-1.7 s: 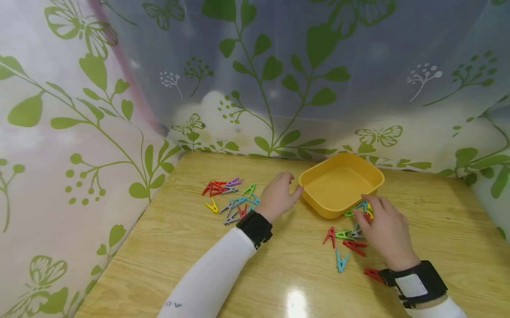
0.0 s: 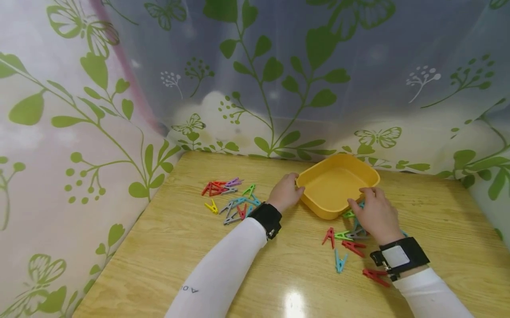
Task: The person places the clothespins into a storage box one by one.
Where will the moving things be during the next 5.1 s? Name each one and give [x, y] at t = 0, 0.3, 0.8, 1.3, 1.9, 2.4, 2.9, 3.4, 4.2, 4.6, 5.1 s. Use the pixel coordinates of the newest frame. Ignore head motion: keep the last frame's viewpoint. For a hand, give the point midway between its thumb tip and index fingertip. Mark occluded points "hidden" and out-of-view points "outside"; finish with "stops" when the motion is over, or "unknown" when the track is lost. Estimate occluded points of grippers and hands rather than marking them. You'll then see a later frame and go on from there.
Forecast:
yellow plastic storage box: [338, 185] [333, 185] [324, 186] [322, 187] [321, 186] [318, 188] [316, 190] [314, 191] stops
left hand: [298, 180] [295, 182] [291, 188] [289, 191] [289, 192] [289, 196] [289, 199] stops
right hand: [350, 193] [348, 193] [343, 191] [342, 190] [341, 190] [339, 190] [338, 190] stops

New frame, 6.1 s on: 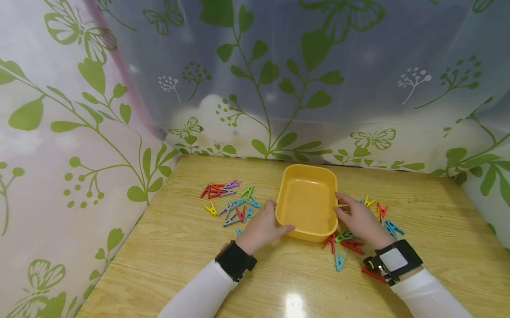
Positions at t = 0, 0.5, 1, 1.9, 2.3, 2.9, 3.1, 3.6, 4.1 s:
yellow plastic storage box: [307, 202] [306, 206] [305, 208] stops
left hand: [285, 213] [283, 217] [282, 221] [283, 224] [281, 222] [276, 208] stops

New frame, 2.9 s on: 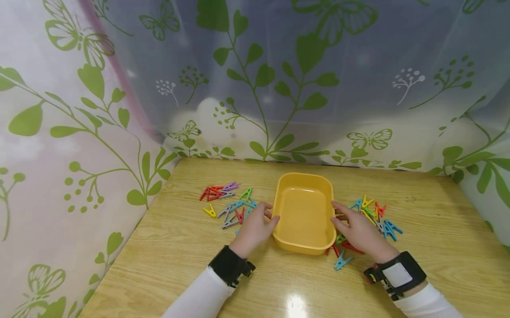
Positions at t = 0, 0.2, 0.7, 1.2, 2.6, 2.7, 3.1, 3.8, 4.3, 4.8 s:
red clothespin: [333, 250] [333, 250] [333, 250] [333, 250] [333, 250] [333, 250] [329, 248] [336, 245] [347, 225] [324, 221]
right hand: [328, 207] [328, 207] [328, 207] [327, 207] [332, 241] [332, 245] [331, 248] [338, 241] [350, 229] [330, 224]

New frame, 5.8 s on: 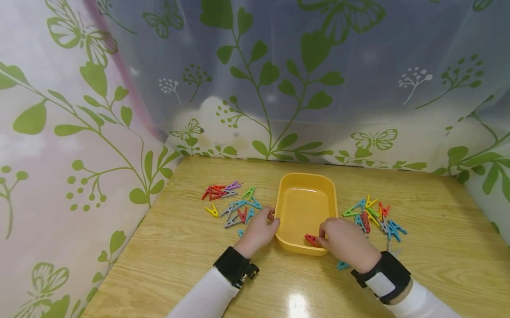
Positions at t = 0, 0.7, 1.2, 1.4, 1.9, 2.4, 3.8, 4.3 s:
red clothespin: [354, 247] [354, 247] [354, 247] [354, 247] [354, 247] [354, 247] [365, 234] [335, 217]
right hand: [317, 237] [317, 237] [318, 229] [325, 222] [343, 222] [354, 237] [367, 230] [341, 215]

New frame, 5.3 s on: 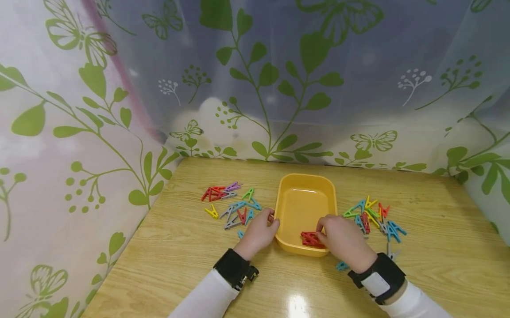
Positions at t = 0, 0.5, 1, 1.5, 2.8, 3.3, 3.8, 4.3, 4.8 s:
right hand: [315, 230] [316, 233] [315, 233] [315, 232] [344, 236] stops

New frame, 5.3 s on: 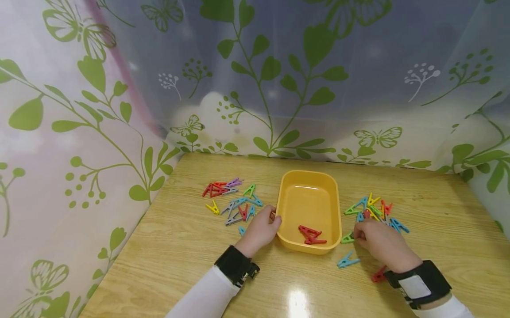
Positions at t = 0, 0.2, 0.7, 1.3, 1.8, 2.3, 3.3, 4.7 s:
green clothespin: [347, 238] [349, 237] [354, 216] [327, 221] [319, 232] [319, 233] [323, 238] [323, 238]
right hand: [350, 236] [351, 234] [357, 219] [333, 222] [323, 230] [323, 231] [343, 223] [350, 258]

